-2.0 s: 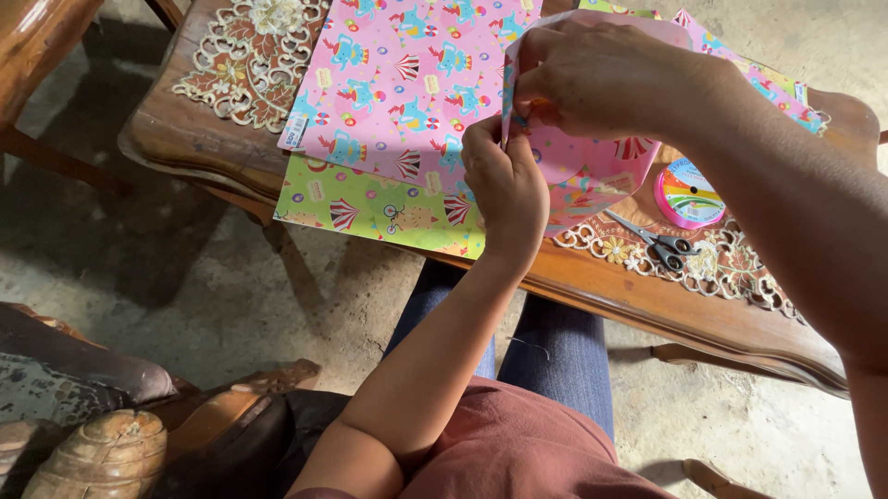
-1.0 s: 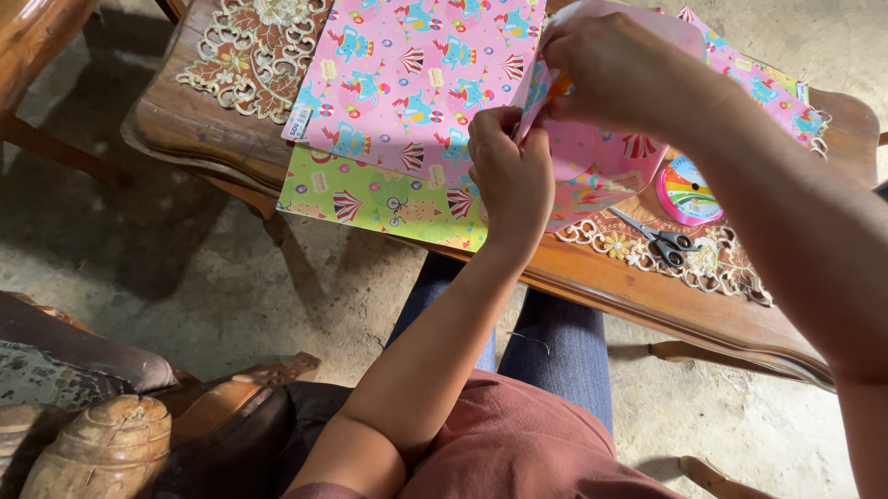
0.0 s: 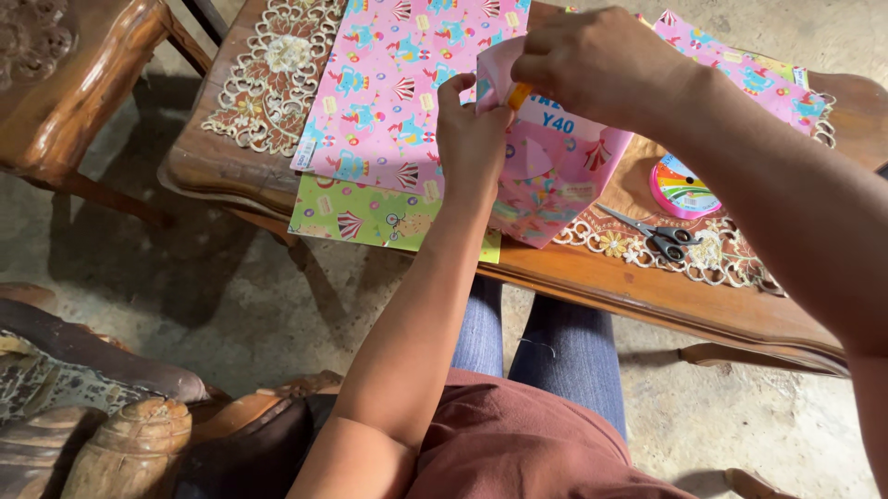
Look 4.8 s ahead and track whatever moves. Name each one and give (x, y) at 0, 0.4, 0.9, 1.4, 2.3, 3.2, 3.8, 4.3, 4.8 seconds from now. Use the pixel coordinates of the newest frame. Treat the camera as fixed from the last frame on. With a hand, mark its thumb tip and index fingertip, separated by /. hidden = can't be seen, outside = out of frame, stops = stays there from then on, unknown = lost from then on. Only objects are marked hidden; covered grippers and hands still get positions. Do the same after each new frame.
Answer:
box in pink wrapping paper: (552, 150) (554, 149) (559, 146) (553, 145) (563, 145) (572, 149) (563, 145) stops
black-handled scissors: (652, 233) (652, 233) (652, 233) (652, 231) (714, 127) (638, 91) (610, 101) (612, 101) (783, 141)
small yellow tape roll: (519, 96) (522, 99) (531, 81) (549, 64) hidden hidden hidden hidden hidden
left hand: (509, 106)/(475, 75) (524, 96)/(476, 77) (520, 102)/(477, 78) (533, 87)/(566, 68) (517, 90)/(531, 70) (535, 69)/(538, 47) (553, 70)/(556, 48) (569, 58)/(573, 34) unknown
right hand: (540, 91)/(532, 78) (549, 88)/(539, 79) (554, 75)/(531, 51) (679, 245)/(673, 225) (766, 176)/(756, 111) (668, 118)/(653, 74) (628, 115)/(634, 96) (629, 113)/(636, 96) (742, 205)/(764, 203)

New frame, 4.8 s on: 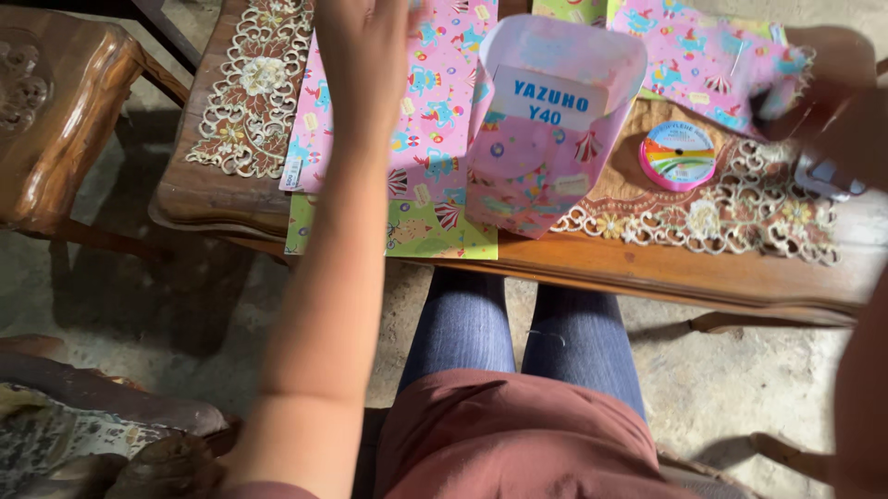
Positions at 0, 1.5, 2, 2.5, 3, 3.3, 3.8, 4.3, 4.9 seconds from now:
box in pink wrapping paper: (544, 136) (552, 112) (540, 121) (557, 133) stops
black-handled scissors: (770, 100) (654, 224) stops
small yellow tape roll: hidden (415, 124) (395, 134) (497, 226) (526, 240) (521, 238) (574, 104) (567, 104) hidden
right hand: (735, 172)/(758, 166) (503, 132)/(497, 94) (526, 138)/(505, 90) (544, 228)/(524, 194) (561, 241)/(559, 224) (557, 240)/(554, 242) (603, 170)/(589, 173) (580, 171)/(563, 136) (583, 142)/(563, 124)

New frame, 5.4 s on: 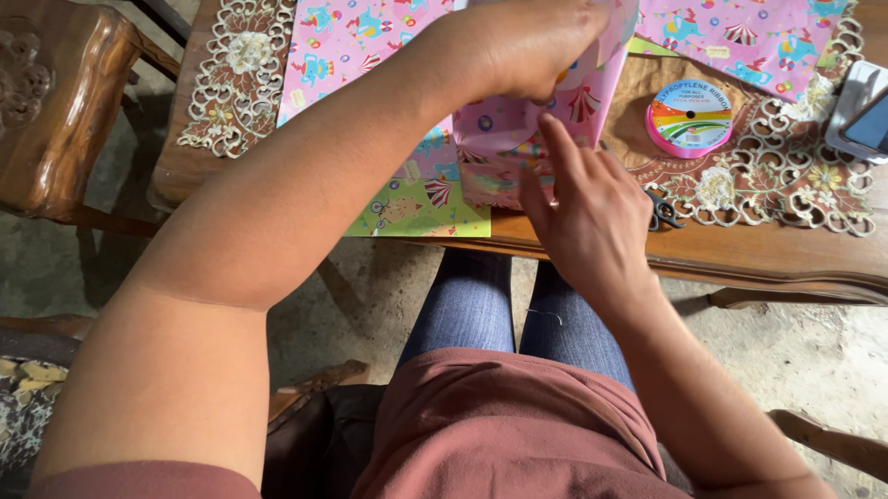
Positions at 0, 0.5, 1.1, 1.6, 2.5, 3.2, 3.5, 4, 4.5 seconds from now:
black-handled scissors: (660, 208) (660, 208) (660, 208) (660, 208) (636, 199) (751, 108) (717, 79) (663, 34) (658, 95)
small yellow tape roll: hidden (554, 61) (559, 51) hidden hidden hidden hidden (558, 56) (563, 33)
left hand: (543, 87)/(562, 45) (526, 91)/(549, 54) (546, 85)/(570, 54) (551, 48)/(558, 35) (530, 69)/(542, 52) (540, 67)/(555, 51) (540, 74)/(554, 50) (544, 68)/(550, 48) (553, 54)/(560, 21)
right hand: (525, 173)/(550, 115) (527, 162)/(547, 134) (510, 166)/(554, 117) (512, 160)/(553, 112) (646, 226)/(654, 208) (738, 137)/(776, 91) unknown

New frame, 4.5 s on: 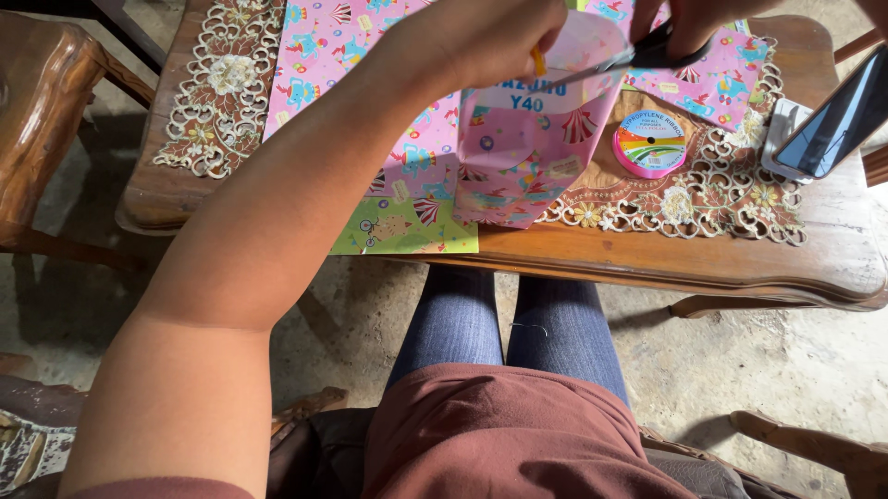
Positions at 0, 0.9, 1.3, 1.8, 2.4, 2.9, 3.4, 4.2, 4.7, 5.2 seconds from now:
box in pink wrapping paper: (529, 128) (529, 128) (527, 114) (510, 138) (503, 142) (495, 139) (503, 164) (491, 164) (485, 166) (482, 163)
black-handled scissors: (627, 116) (633, 222) stops
small yellow tape roll: (538, 60) (577, 235) (502, 201) (386, 150) (583, 247) (577, 240) stops
left hand: (533, 77)/(538, 49) (568, 267)/(570, 239) (586, 272)/(588, 250) (403, 190)/(397, 174) (593, 271)/(584, 257) (556, 262)/(542, 248) (491, 106)/(503, 29) (508, 98)/(499, 66) (494, 92)/(495, 67) (497, 85)/(494, 59)

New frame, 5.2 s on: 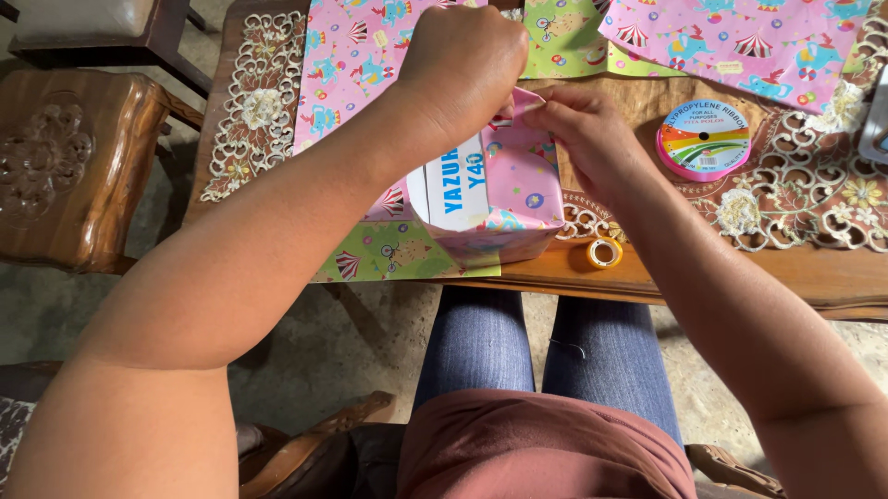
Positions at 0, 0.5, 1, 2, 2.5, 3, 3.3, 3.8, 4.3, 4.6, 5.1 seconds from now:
box in pink wrapping paper: (490, 180) (490, 182) (489, 194) (488, 204) (474, 218) (476, 217) (481, 208) (482, 202) (480, 205) stops
small yellow tape roll: (604, 252) (604, 252) (604, 252) (604, 252) (604, 252) (604, 252) (604, 252) (613, 248) (633, 252) (636, 267) (608, 212)
left hand: (497, 99)/(490, 72) (485, 92)/(490, 84) (491, 135)/(486, 131) (454, 176)/(459, 179) (462, 177)/(481, 173) (455, 192)/(492, 163) (456, 189)/(491, 157) (466, 190)/(493, 156) (456, 186)/(493, 165) (492, 188)/(509, 169) (515, 202)/(517, 187)
right hand: (532, 112)/(517, 111) (527, 111)/(510, 101) (538, 130)/(518, 114) (551, 179)/(513, 152) (556, 213)/(484, 192) (550, 225)/(466, 207) (582, 229)/(557, 160) (604, 266)/(618, 248) (662, 269)/(642, 256) (674, 279)/(643, 270) (644, 193)/(613, 190)

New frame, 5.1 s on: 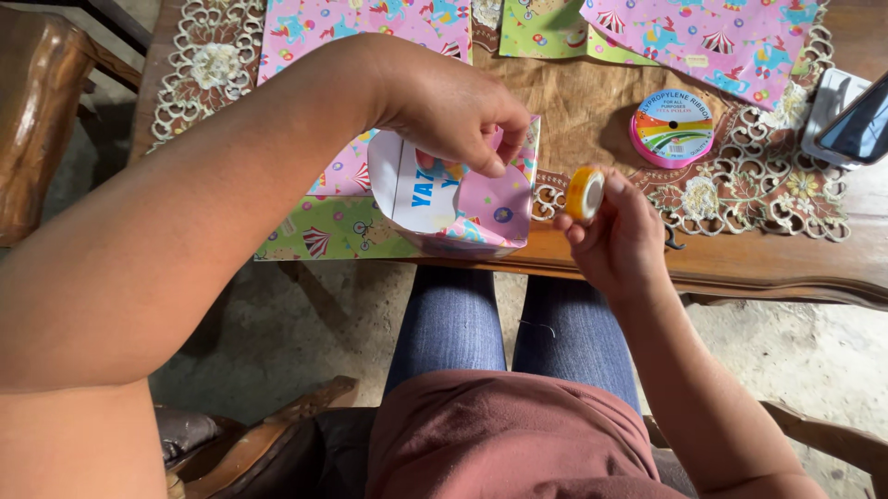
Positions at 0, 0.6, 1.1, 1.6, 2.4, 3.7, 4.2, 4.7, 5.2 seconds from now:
small yellow tape roll: (584, 194) (535, 153) (532, 153) (540, 157) (556, 142) hidden (507, 159) (499, 160) (498, 166)
left hand: (497, 179)/(497, 164) (512, 166)/(497, 160) (504, 151)/(489, 163) (493, 152)/(472, 168) (492, 145)/(492, 155) (490, 144)/(477, 132) (476, 129)/(471, 130) (464, 129)/(461, 140) (490, 132)/(472, 112)
right hand: (617, 177)/(588, 174) (573, 140)/(553, 136) (553, 168)/(550, 132) (550, 172)/(560, 139) (523, 154)/(516, 145) (507, 150)/(505, 142) (495, 171)/(514, 123) (500, 179)/(515, 145) (495, 170)/(504, 134)

